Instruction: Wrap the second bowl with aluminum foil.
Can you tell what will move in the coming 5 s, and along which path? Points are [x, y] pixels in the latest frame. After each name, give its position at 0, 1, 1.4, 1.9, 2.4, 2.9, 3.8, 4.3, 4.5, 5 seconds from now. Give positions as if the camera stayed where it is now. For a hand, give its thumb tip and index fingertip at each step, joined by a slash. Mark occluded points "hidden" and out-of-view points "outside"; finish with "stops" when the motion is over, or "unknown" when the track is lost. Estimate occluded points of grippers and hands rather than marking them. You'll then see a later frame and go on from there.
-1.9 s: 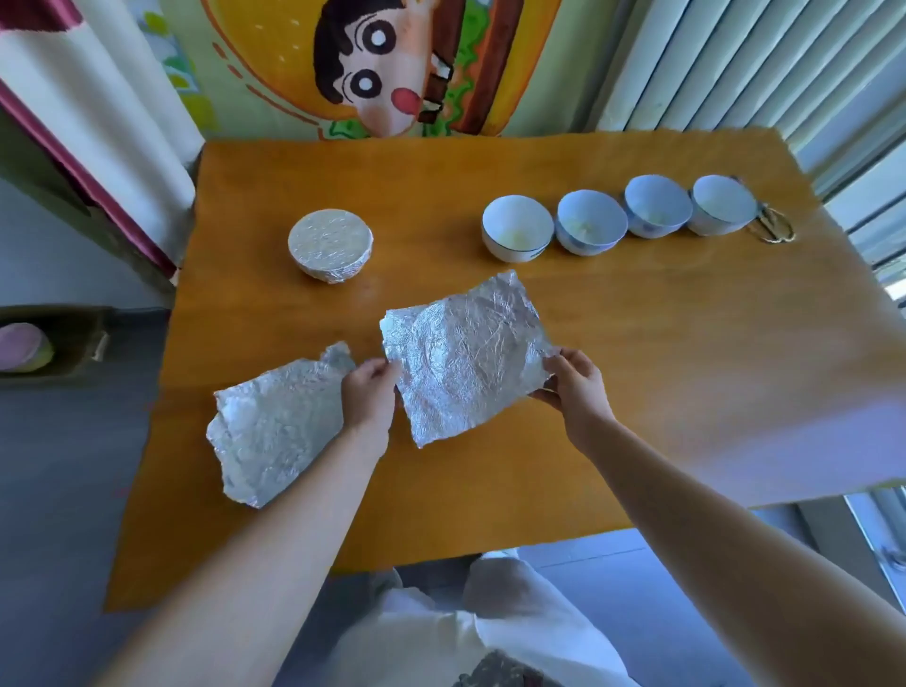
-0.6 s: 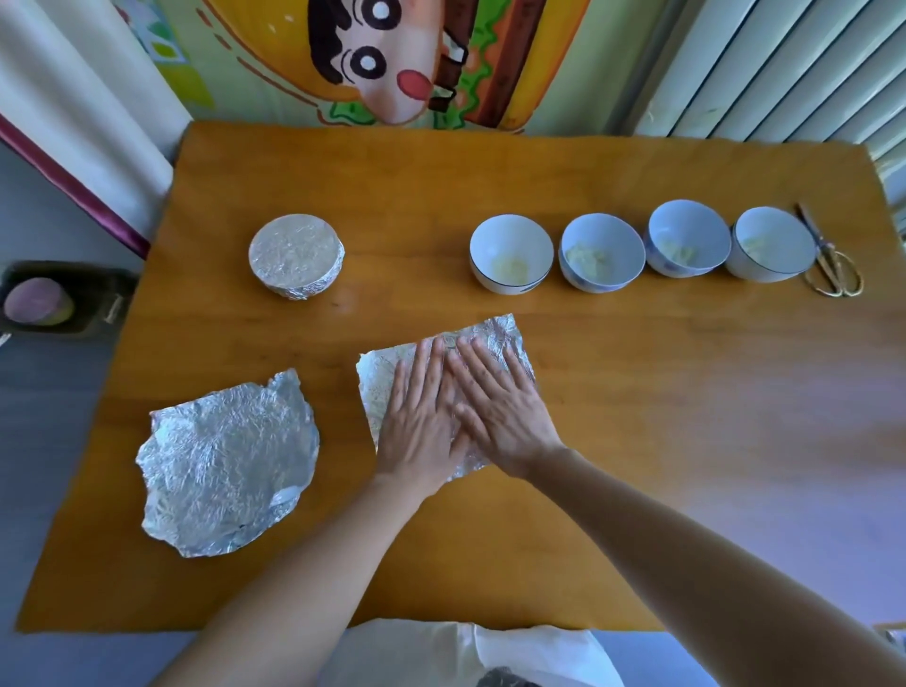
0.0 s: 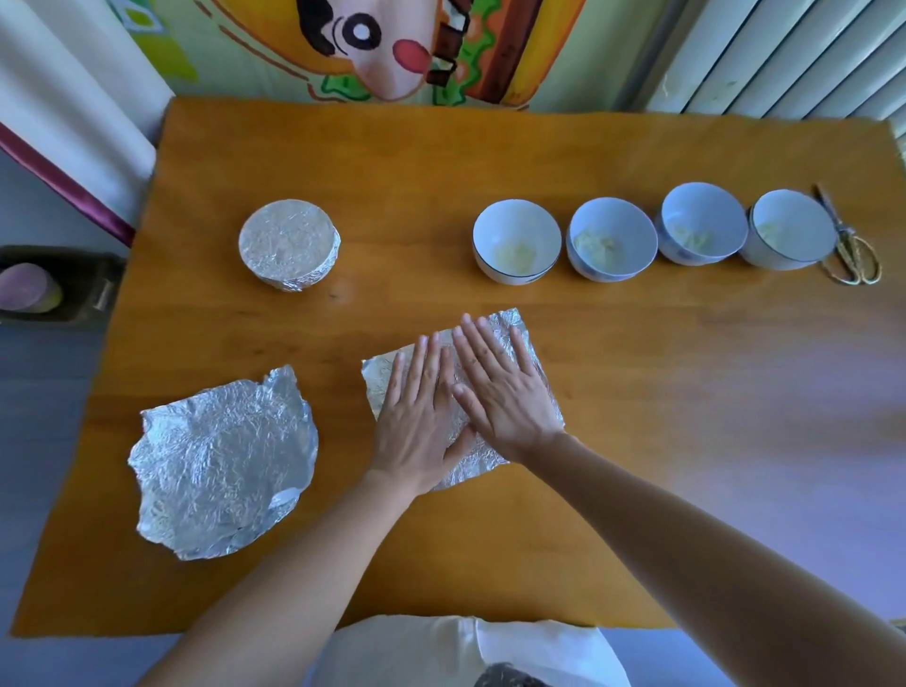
rectangular aluminum foil sheet: [457, 398] [465, 403] [465, 393] [468, 391] [464, 407] [468, 390] [464, 409] [457, 400] [452, 418] [463, 396]
left hand: [477, 412]/[443, 349] [386, 350]/[389, 361] [351, 338]/[378, 346] [389, 391]/[394, 427] [384, 416]/[387, 453] [396, 355]/[373, 406] [394, 355]/[377, 390] [372, 358]/[395, 384] [380, 375]/[389, 395] [381, 393]/[391, 434]
right hand: [456, 380]/[462, 332] [509, 325]/[523, 346] [534, 324]/[537, 348] [529, 374]/[536, 408] [532, 391]/[549, 426] [520, 359]/[534, 394] [516, 345]/[545, 376] [539, 352]/[544, 391] [522, 387]/[535, 419] [539, 373]/[553, 405]

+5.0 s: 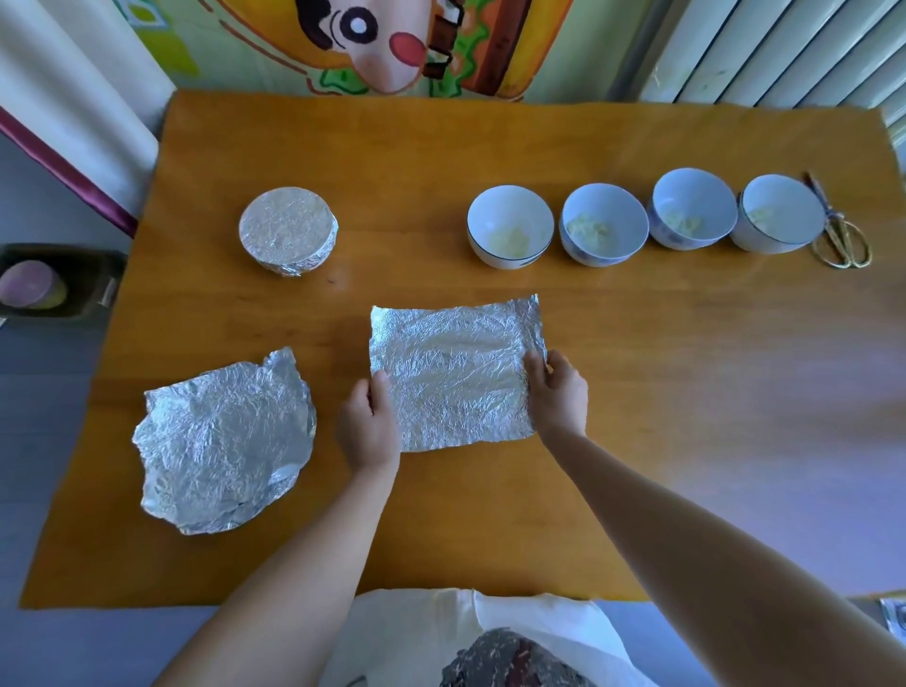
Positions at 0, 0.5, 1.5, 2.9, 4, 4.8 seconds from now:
left hand: [377, 372]/[387, 411] [346, 365]/[348, 381] [512, 427]/[443, 328] [496, 447]/[440, 339] [482, 442]/[428, 343] [483, 443]/[442, 331]
right hand: [532, 352]/[545, 382] [539, 347]/[552, 377] [473, 361]/[481, 318] [477, 441]/[489, 330] [477, 454]/[459, 323] [482, 448]/[467, 321]

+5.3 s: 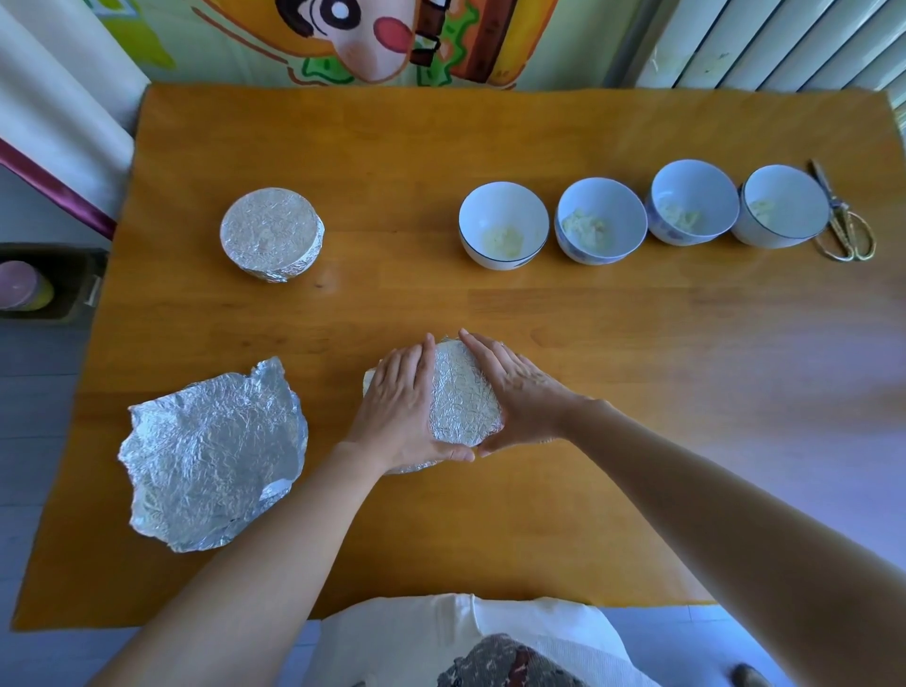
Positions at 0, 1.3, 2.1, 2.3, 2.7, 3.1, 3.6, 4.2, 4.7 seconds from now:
rectangular aluminum foil sheet: [454, 395] [447, 394] [452, 396] [451, 396] [440, 393] [435, 391] [439, 390] stops
dark-rimmed bowl: [452, 399] [446, 397] [452, 398] [451, 398] [439, 390] [433, 396] [434, 393] [434, 389] [439, 386]
left hand: [480, 457]/[425, 330] [460, 467]/[415, 341] [417, 304]/[424, 337] [411, 298]/[415, 329] [373, 335]/[383, 344] [444, 426]/[388, 323] [469, 443]/[414, 340] [472, 451]/[410, 327] [495, 416]/[448, 328]
right hand: [476, 459]/[463, 327] [470, 439]/[459, 329] [536, 393]/[567, 387] [531, 409]/[510, 420] [518, 351]/[503, 360] [464, 434]/[460, 306] [471, 441]/[425, 329] [476, 450]/[439, 315] [494, 399]/[477, 341]

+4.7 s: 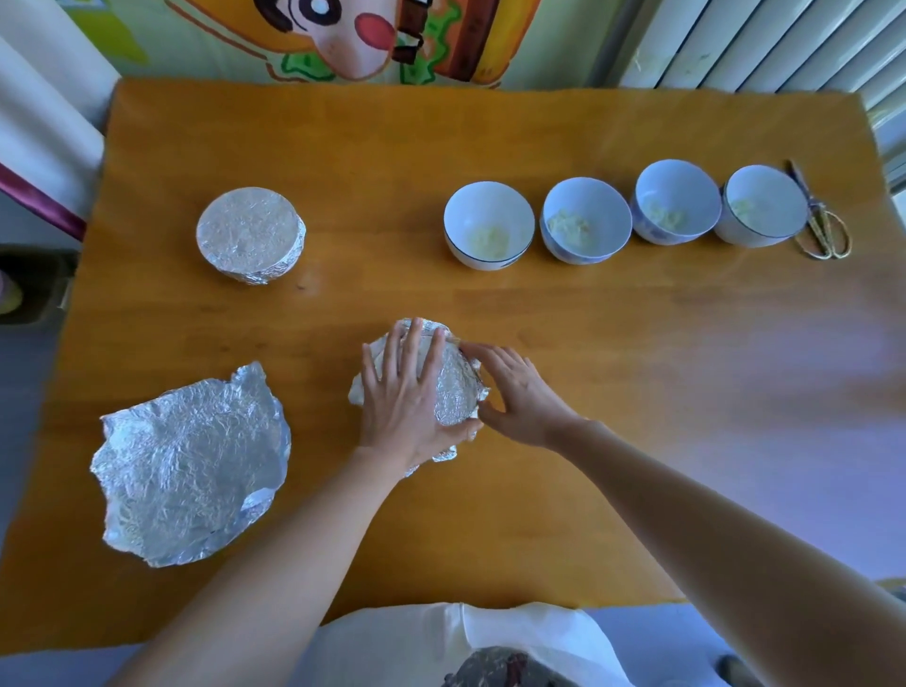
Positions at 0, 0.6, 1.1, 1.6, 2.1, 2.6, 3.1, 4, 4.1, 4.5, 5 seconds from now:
rectangular aluminum foil sheet: [426, 388] [421, 381] [421, 385] [420, 400] [420, 402] [418, 400] [416, 396] [408, 402] [405, 404] [402, 406] [397, 405]
dark-rimmed bowl: [426, 390] [421, 382] [421, 386] [420, 399] [420, 402] [418, 400] [416, 396] [408, 399] [403, 401] stops
left hand: [483, 419]/[434, 330] [492, 407]/[444, 325] [479, 387]/[449, 330] [474, 405]/[456, 348] [473, 406]/[459, 363] [471, 400]/[454, 358] [469, 391]/[445, 350] [447, 361]/[416, 338] [439, 359]/[406, 331] [457, 411]/[433, 350] [451, 408]/[431, 352]
right hand: [481, 402]/[463, 343] [487, 350]/[484, 357] [473, 364]/[481, 387] [478, 378]/[475, 370] [482, 386]/[473, 379] [477, 407]/[481, 401] [474, 384]/[470, 377] [446, 419]/[448, 357] [445, 416]/[442, 356] [450, 404]/[439, 357] [456, 394]/[456, 389]

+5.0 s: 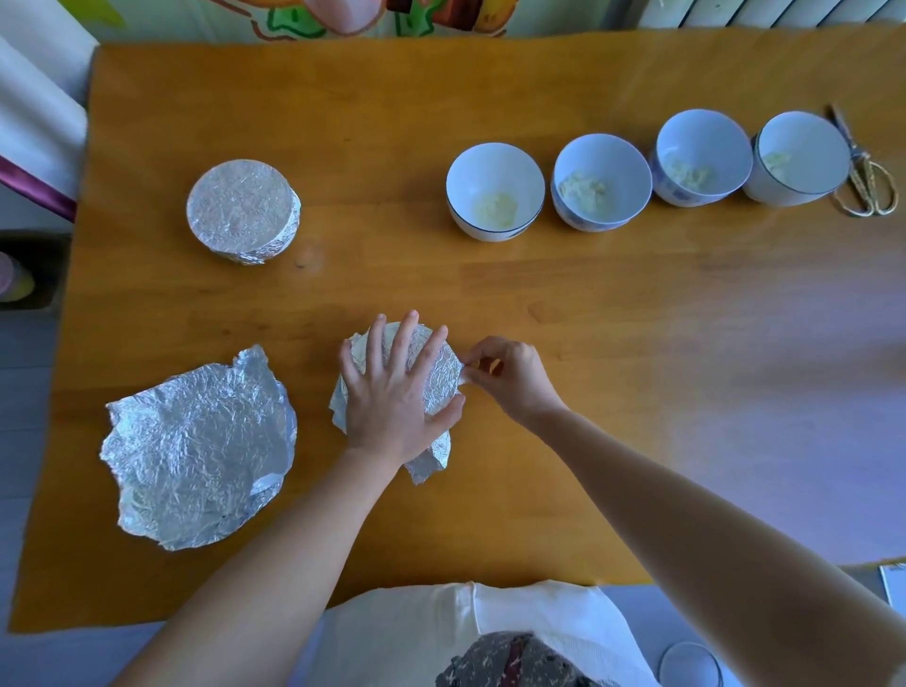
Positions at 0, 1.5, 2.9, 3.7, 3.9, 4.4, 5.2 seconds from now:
rectangular aluminum foil sheet: [402, 387] [398, 383] [389, 384] [382, 379] stops
dark-rimmed bowl: [402, 384] [398, 381] [387, 382] [383, 379] stops
left hand: [458, 389]/[436, 331] [460, 379]/[423, 322] [453, 392]/[415, 321] [444, 389]/[412, 325] [442, 391]/[412, 324] [440, 383]/[408, 324] [435, 376]/[400, 323]
right hand: [463, 374]/[463, 368] [451, 356]/[453, 369] [424, 348]/[424, 331] [445, 370]/[443, 367] [446, 374]/[443, 366] [444, 390]/[442, 379] [452, 386]/[436, 373]

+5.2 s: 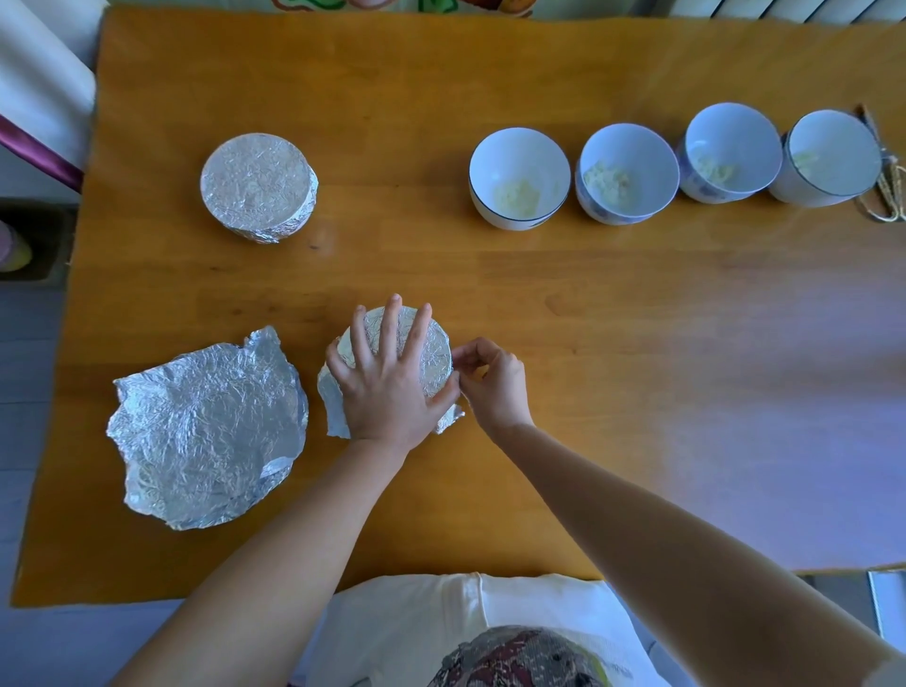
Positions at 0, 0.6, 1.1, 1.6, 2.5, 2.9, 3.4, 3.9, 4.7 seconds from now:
rectangular aluminum foil sheet: [392, 367] [388, 363] [400, 349] [398, 354] stops
left hand: [451, 365]/[417, 309] [430, 333]/[407, 300] [454, 349]/[386, 291] [454, 356]/[422, 300] [453, 355]/[419, 298] [452, 356]/[419, 298] [454, 353]/[415, 297] [452, 350]/[411, 295] [402, 316]/[373, 283]
right hand: [467, 376]/[452, 362] [454, 357]/[434, 352] [437, 320]/[427, 309] [457, 353]/[445, 334] [453, 341]/[446, 340] [456, 346]/[447, 334] [452, 340]/[439, 350] [444, 328]/[449, 345] [448, 342]/[424, 321]

